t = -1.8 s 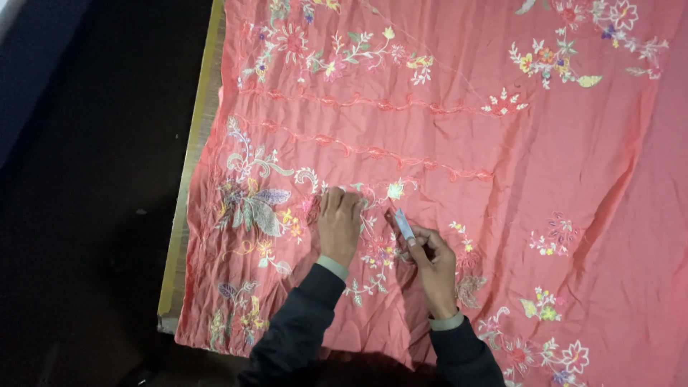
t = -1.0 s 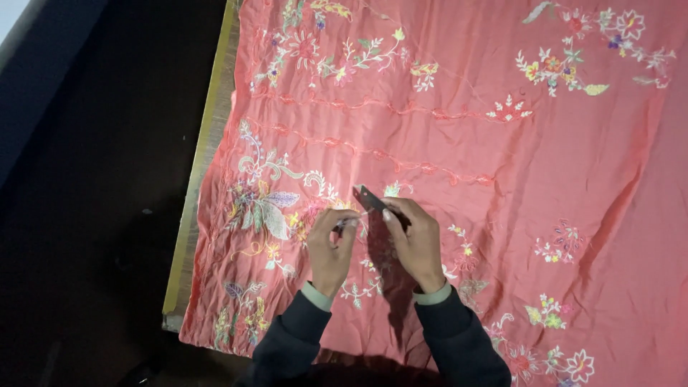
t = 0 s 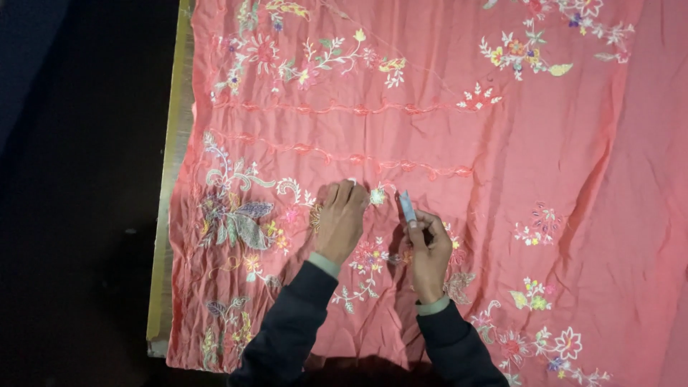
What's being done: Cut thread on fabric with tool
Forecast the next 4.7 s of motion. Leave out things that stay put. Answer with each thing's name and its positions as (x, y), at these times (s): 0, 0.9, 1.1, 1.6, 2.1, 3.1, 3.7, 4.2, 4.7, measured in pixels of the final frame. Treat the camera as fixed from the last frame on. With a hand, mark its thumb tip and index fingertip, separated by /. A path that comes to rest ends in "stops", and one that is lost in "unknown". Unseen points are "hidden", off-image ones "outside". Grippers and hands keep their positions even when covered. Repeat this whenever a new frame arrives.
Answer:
small metal blade: (407, 209) (347, 192) (370, 209) (421, 216) (432, 250) (358, 262) (256, 211) (238, 186) (226, 198)
wad of loose thread: (313, 231) (328, 213) (318, 220) (176, 229) (19, 139) hidden hidden hidden hidden
left hand: (362, 203)/(361, 201) (343, 205)/(344, 203) (330, 213)/(333, 213) (180, 226)/(189, 224) (72, 182)/(48, 142) (94, 192)/(57, 154) (235, 200)/(232, 201) (211, 205)/(211, 196) (184, 208)/(183, 203)
right hand: (414, 223)/(413, 214) (357, 204)/(353, 192) (380, 221)/(375, 206) (426, 233)/(429, 227) (430, 262)/(433, 265) (357, 278)/(359, 280) (259, 222)/(262, 219) (244, 197)/(247, 198) (234, 206)/(238, 206)

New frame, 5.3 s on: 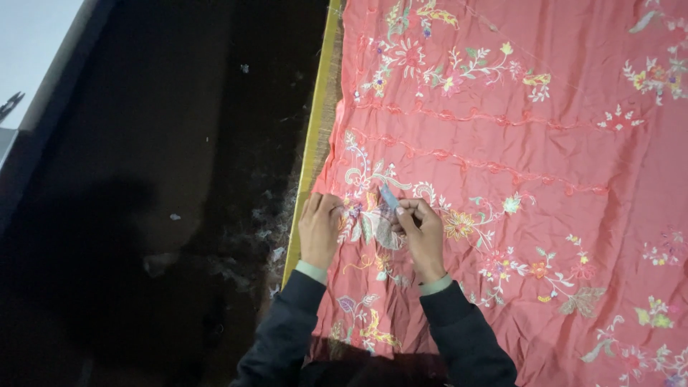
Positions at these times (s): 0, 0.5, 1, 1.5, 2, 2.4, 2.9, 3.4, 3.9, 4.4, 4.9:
small metal blade: (390, 199) (394, 202) (356, 203) (363, 210) (372, 209) (362, 209) (357, 213) (440, 223) (635, 194) outside outside
pink embroidered fabric: (511, 188) (511, 188) (511, 188) (511, 188) (511, 188) (511, 188) (511, 188) (511, 188) (530, 174) (513, 228) (527, 381)
left hand: (340, 210)/(339, 208) (347, 205)/(347, 203) (347, 213)/(349, 210) (334, 220)/(335, 218) (332, 223)/(330, 222) (345, 230)/(332, 216) (336, 226)/(337, 225) (270, 216)/(247, 175) (391, 164)/(371, 136) (388, 229)/(347, 202) outside
right hand: (399, 210)/(398, 205) (404, 213)/(401, 209) (367, 207)/(364, 202) (374, 219)/(369, 209) (382, 219)/(379, 213) (374, 217)/(371, 212) (369, 219)/(364, 215) (448, 239)/(447, 228) (635, 206)/(630, 210) outside outside

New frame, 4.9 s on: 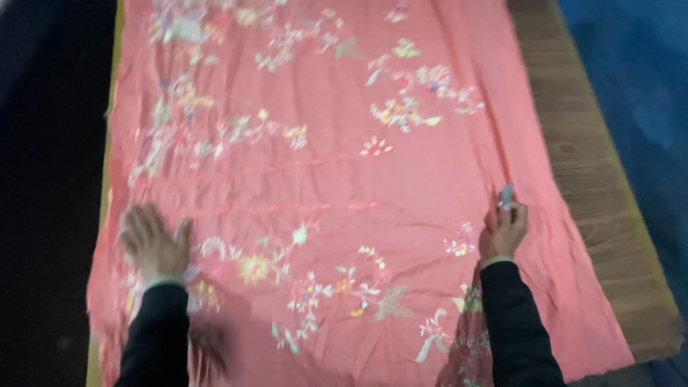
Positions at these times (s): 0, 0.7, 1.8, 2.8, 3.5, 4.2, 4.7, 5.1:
small metal blade: (506, 197) (452, 221) (440, 205) (475, 153) (467, 139) (450, 132) (458, 139) (457, 129)
pink embroidered fabric: (339, 199) (326, 223) (309, 114) (382, 62) stops
left hand: (186, 222)/(145, 203) (231, 266)/(196, 246) (265, 228)/(239, 203) (449, 145)/(446, 145) (442, 148)/(438, 145) (445, 143)/(443, 142) (455, 128)/(452, 133) (455, 128)/(454, 127)
right hand: (507, 206)/(505, 212) (453, 231)/(455, 230) (444, 213)/(444, 216) (478, 160)/(476, 163) (470, 143)/(471, 151) (459, 136)/(457, 139) (467, 144)/(463, 146) (467, 134)/(462, 132)

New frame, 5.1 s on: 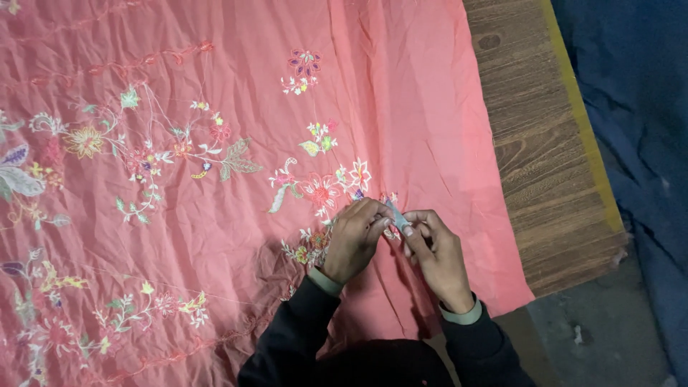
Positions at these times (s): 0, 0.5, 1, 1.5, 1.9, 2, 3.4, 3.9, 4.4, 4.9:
small metal blade: (397, 216) (397, 225) (368, 210) (366, 203) (406, 206) (406, 198) (317, 248) (381, 221) (392, 210) (358, 172)
left hand: (392, 218)/(391, 217) (375, 203)/(380, 203) (343, 202)/(348, 200) (346, 210)/(349, 206) (347, 214)/(350, 208) (373, 224)/(362, 206) (354, 291)/(364, 281) (333, 219)/(336, 209) (345, 187)/(341, 188) (345, 193)/(348, 189)
right hand: (409, 229)/(405, 219) (415, 234)/(407, 225) (381, 219)/(371, 205) (383, 211)/(372, 198) (420, 215)/(411, 203) (421, 210)/(415, 193) (329, 261)/(326, 244) (391, 233)/(388, 228) (400, 222)/(397, 219) (366, 186)/(363, 179)

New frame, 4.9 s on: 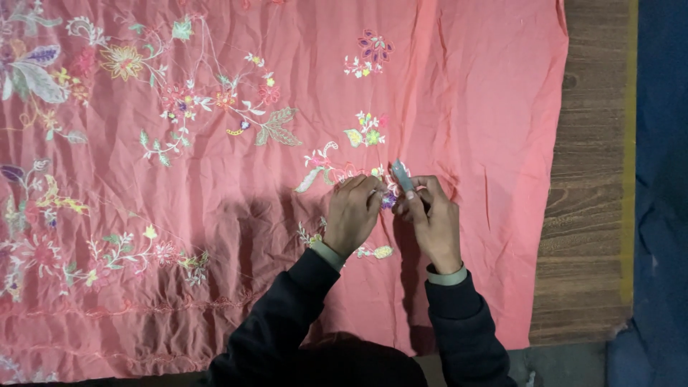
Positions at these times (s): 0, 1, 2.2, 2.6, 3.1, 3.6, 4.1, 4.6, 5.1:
small metal blade: (402, 177) (379, 185) (362, 209) (438, 234) (424, 216) (408, 219) (362, 235) (367, 235) (354, 223)
left hand: (381, 193)/(384, 190) (364, 195)/(370, 201) (327, 210)/(334, 210) (328, 234)/(333, 235) (349, 228)/(349, 223) (348, 241)/(343, 242) (343, 251)/(340, 237) (338, 239)/(337, 240) (345, 246)/(347, 244)
right hand: (407, 194)/(405, 185) (384, 200)/(382, 197) (371, 222)/(368, 216) (438, 244)/(438, 244) (422, 228)/(421, 229) (414, 233)/(412, 234) (372, 247)/(372, 243) (375, 247)/(373, 244) (364, 232)/(361, 228)

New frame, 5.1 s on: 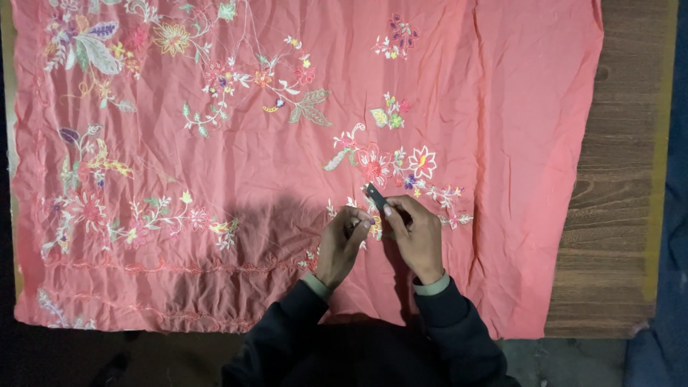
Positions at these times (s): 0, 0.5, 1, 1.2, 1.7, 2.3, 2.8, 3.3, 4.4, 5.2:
small metal blade: (376, 198) (368, 201) (372, 208) (366, 208) (355, 224) (369, 225) (370, 242) (355, 242) (441, 170) (430, 176)
left hand: (366, 220)/(367, 219) (365, 220)/(365, 220) (365, 225)/(366, 226) (365, 229)/(369, 230) (365, 238)/(374, 240) (354, 241)/(361, 242) (345, 250)/(353, 255) (338, 251)/(344, 247) (406, 166)/(406, 159) (408, 173)/(403, 174)
right hand: (385, 207)/(382, 203) (377, 209)/(377, 204) (384, 217)/(382, 212) (377, 214)/(374, 208) (369, 221)/(363, 218) (381, 234)/(375, 229) (381, 254)/(376, 248) (367, 252)/(358, 243) (446, 182)/(442, 181) (435, 186)/(434, 188)

